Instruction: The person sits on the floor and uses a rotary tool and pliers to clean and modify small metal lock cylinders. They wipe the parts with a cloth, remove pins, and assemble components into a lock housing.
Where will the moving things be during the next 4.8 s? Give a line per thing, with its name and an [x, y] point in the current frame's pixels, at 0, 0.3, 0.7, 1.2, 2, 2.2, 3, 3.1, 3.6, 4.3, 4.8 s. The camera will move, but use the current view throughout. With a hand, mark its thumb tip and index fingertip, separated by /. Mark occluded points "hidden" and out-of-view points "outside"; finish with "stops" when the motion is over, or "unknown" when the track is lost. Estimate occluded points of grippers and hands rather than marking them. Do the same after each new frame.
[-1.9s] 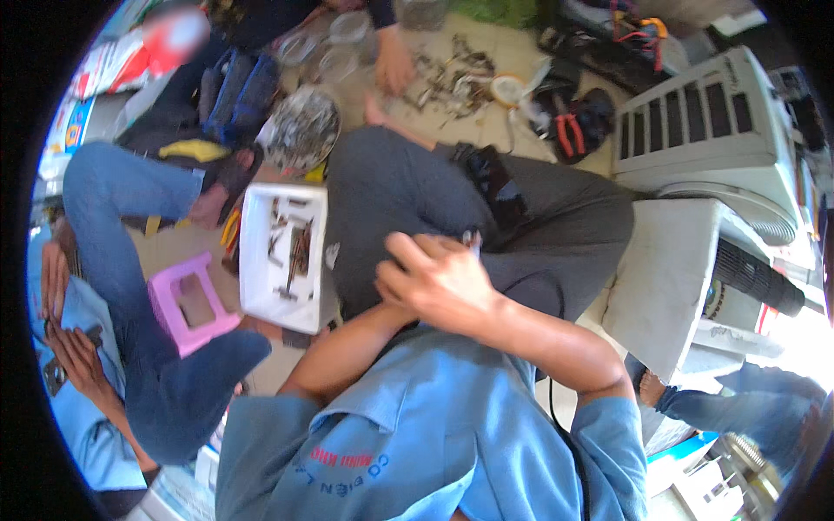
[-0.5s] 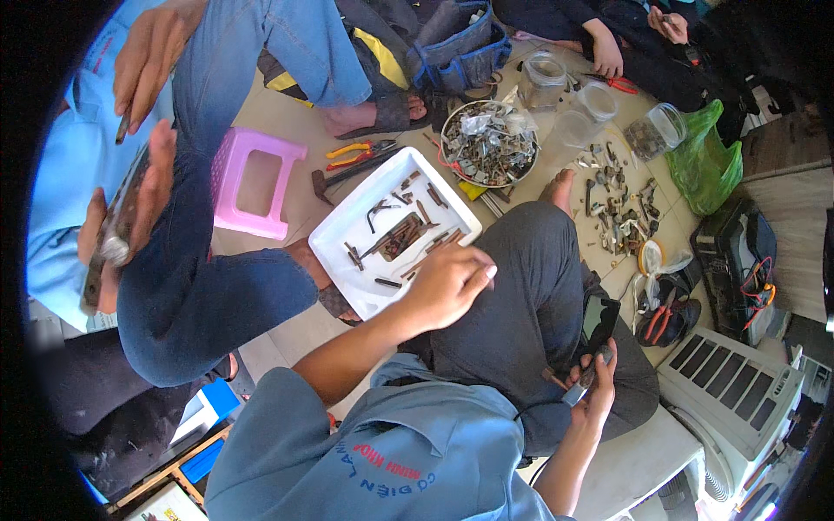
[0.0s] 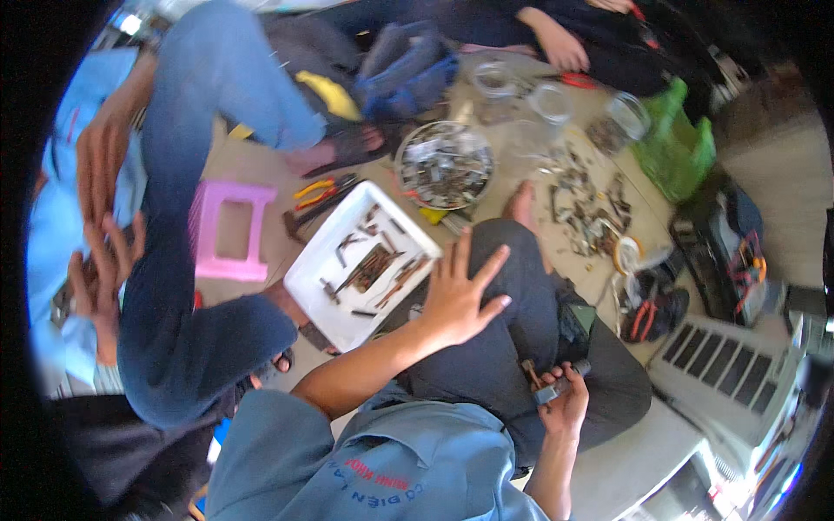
metal tube cutter with grey knob: [556, 384] [568, 390] [607, 427] [611, 424] [589, 416] [583, 414] [581, 389] [573, 391] [547, 386] [544, 379] [590, 392]
red-handled pliers: [645, 314] [645, 314] [645, 304] [633, 286] [494, 403] [492, 416] [493, 396] [498, 393] [511, 389] [508, 385] [523, 339]
short copper pipe piece: [533, 374] [537, 382] [588, 411] [596, 404] [562, 399] [552, 397] [553, 381] [549, 374] [564, 361] [561, 350] [587, 369]
left hand: [499, 295]/[501, 245] [532, 259]/[538, 234] [646, 321]/[624, 302] [633, 297]/[627, 293] [483, 423]/[489, 408] [480, 433]/[483, 422] [482, 413]/[496, 399] [487, 413]/[501, 397] [510, 412]/[520, 385] [508, 404]/[518, 378] [526, 350]/[527, 346]
right hand: [571, 369]/[568, 364] [580, 381]/[577, 370] [614, 421]/[616, 406] [619, 419]/[620, 403] [603, 408]/[604, 391] [598, 404]/[597, 388] [584, 393]/[589, 391] [571, 396]/[579, 398] [527, 389]/[556, 402] [528, 390]/[554, 396] [572, 408]/[583, 408]

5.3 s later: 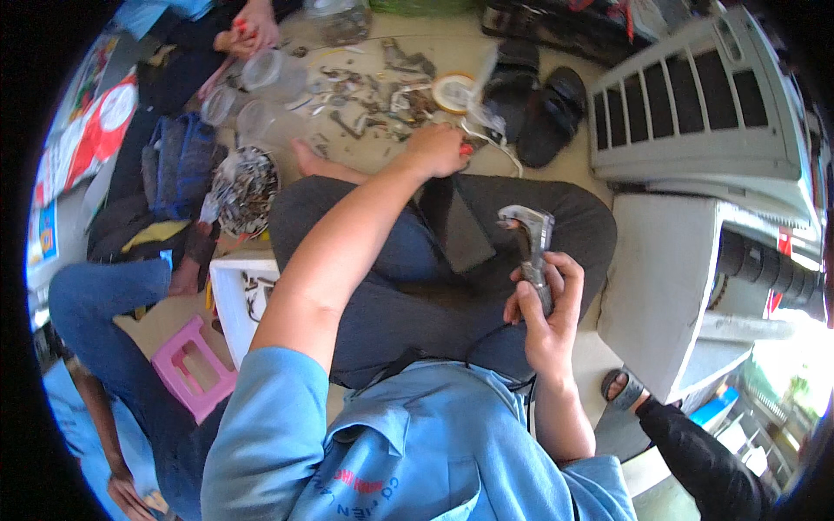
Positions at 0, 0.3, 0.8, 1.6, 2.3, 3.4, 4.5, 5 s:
metal tube cutter with grey knob: [534, 254] [527, 270] [462, 321] [443, 314] [437, 318] [392, 306] [458, 309] [414, 372]
short copper pipe piece: [512, 224] [506, 283] [471, 291] [412, 304] [399, 286] [360, 308] [429, 286] [417, 290]
left hand: [465, 156]/[456, 142] [488, 159]/[500, 148] [414, 347]/[442, 350] [391, 325]/[411, 344] [383, 302]/[394, 316] [360, 317]/[366, 320] [412, 315]/[412, 311] [425, 348]/[424, 335]
right hand: [523, 288]/[547, 254] [542, 313]/[545, 264] [504, 337]/[487, 297] [489, 311]/[460, 307] [446, 343]/[453, 310] [423, 322]/[412, 300] [471, 358]/[485, 330] [423, 365]/[417, 344]

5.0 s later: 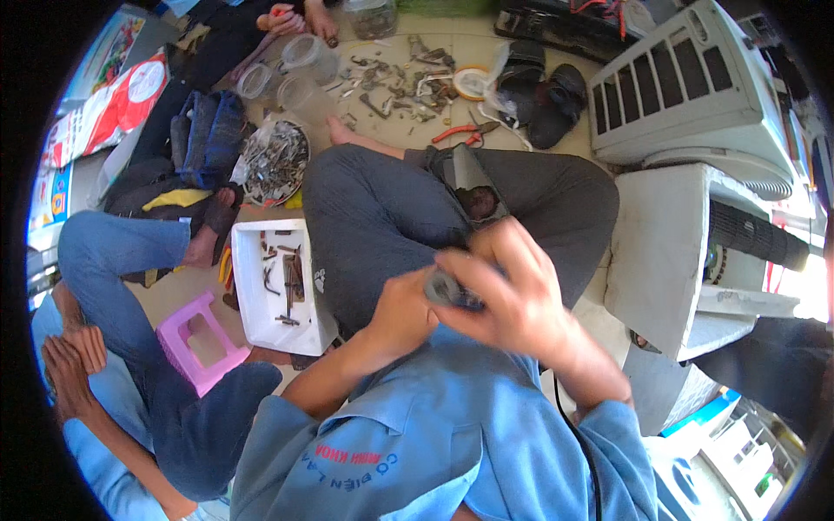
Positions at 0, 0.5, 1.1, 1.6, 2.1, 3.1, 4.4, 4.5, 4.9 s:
metal tube cutter with grey knob: [447, 290] [462, 254] [463, 272] [449, 245] [447, 261] [444, 247] [466, 261] [438, 256] [453, 248]
short copper pipe piece: [446, 228] [434, 231] [493, 306] [426, 219] [462, 263] [418, 220] [441, 262] [443, 266] [419, 226]
left hand: [450, 292]/[448, 279] [423, 252]/[419, 256] [453, 307]/[450, 304] [415, 242]/[413, 238] [429, 285]/[423, 282] [409, 243]/[406, 246] [439, 295]/[446, 282] [422, 280]/[427, 270] [417, 240]/[418, 239]
right hand: [453, 289]/[453, 255] [477, 288]/[487, 258] [437, 234]/[434, 204] [473, 283]/[477, 255] [447, 236]/[446, 230] [472, 285]/[475, 263] [445, 215]/[452, 193] [461, 229]/[457, 216] [470, 285]/[480, 252]

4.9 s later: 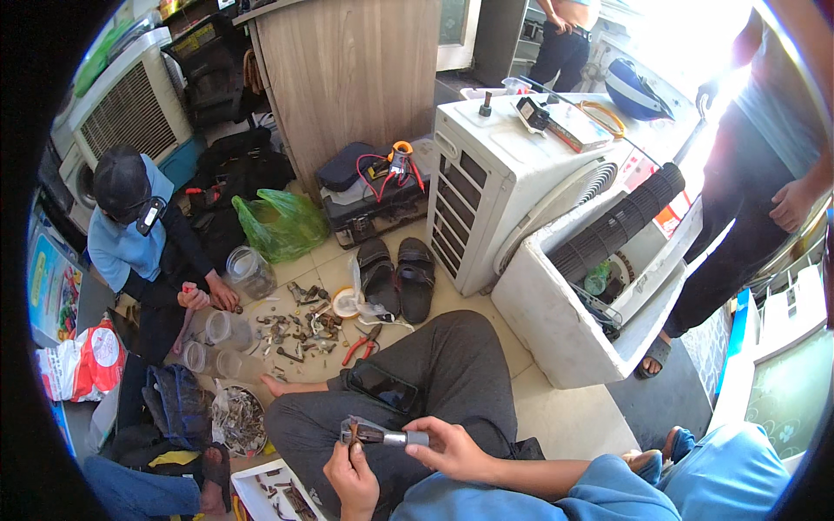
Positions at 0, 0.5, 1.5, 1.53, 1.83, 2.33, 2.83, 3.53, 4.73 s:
metal tube cutter with grey knob: [382, 436] [401, 445] [395, 425] [394, 425] [397, 429] [384, 429] [388, 441] [361, 436] [398, 443]
short copper pipe piece: [353, 434] [356, 430] [361, 422] [360, 421] [366, 418] [376, 432] [376, 422] hidden [393, 423]
left hand: [356, 443]/[358, 442] [408, 469]/[407, 457] [361, 441]/[362, 443] [361, 439]/[362, 442] [370, 437]/[367, 434] [373, 454]/[371, 449] [379, 438]/[375, 435] [412, 459]/[408, 452] [391, 442]/[385, 441]
right hand: [408, 453]/[403, 429] [358, 426]/[356, 419] [416, 441]/[416, 416] [418, 441]/[418, 416] [416, 452]/[421, 425] [395, 427]/[388, 410] [408, 468]/[395, 449] [360, 445]/[346, 421] [410, 462]/[407, 438]

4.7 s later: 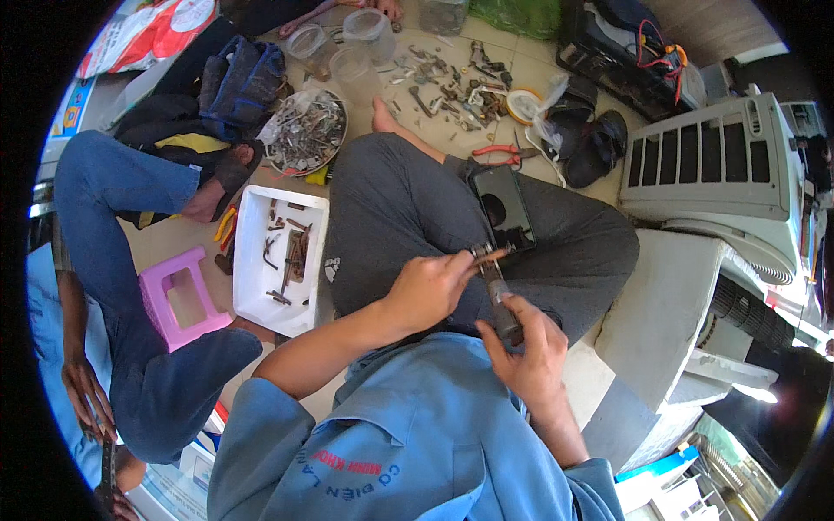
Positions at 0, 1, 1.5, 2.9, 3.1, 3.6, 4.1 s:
metal tube cutter with grey knob: [495, 289] [513, 297] [473, 303] [476, 279] [484, 281] [502, 288] [504, 275]
short copper pipe piece: [491, 257] [488, 292] [487, 266] [464, 236] [465, 244] [469, 267] [479, 247]
left hand: [470, 274]/[465, 267] [488, 331]/[471, 325] [491, 271]/[492, 278] [480, 257]/[474, 265] [509, 292]/[497, 296] [492, 277]/[487, 277] [490, 261]/[486, 259]
right hand: [485, 318]/[512, 294] [524, 314]/[532, 285] [473, 344]/[458, 324] [485, 327]/[480, 303] [454, 271]/[452, 253] [519, 313]/[536, 291] [506, 306]/[533, 284]

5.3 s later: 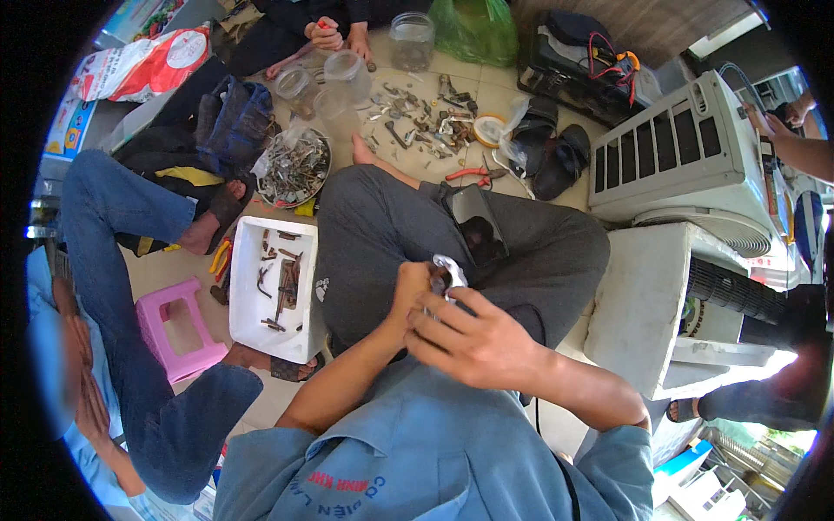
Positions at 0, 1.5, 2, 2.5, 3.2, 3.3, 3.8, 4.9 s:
metal tube cutter with grey knob: [443, 280] [504, 307] [483, 265] [486, 288] [477, 285] [475, 287] hidden [484, 291]
short copper pipe piece: [435, 274] hidden [450, 251] [455, 267] [457, 261] [456, 262] hidden [483, 309]
left hand: [466, 285]/[453, 292] [476, 327]/[471, 321] [472, 277]/[465, 276] [477, 314]/[445, 300] [460, 273]/[452, 271] [467, 273]/[458, 273] [496, 303]/[490, 290] [484, 310]/[475, 309]
right hand: [435, 351]/[416, 336] [449, 371]/[441, 352] [500, 273]/[509, 265] [498, 316]/[518, 291] [485, 319]/[502, 298] [478, 320]/[495, 295] [415, 291]/[410, 274] [501, 249]/[499, 262]

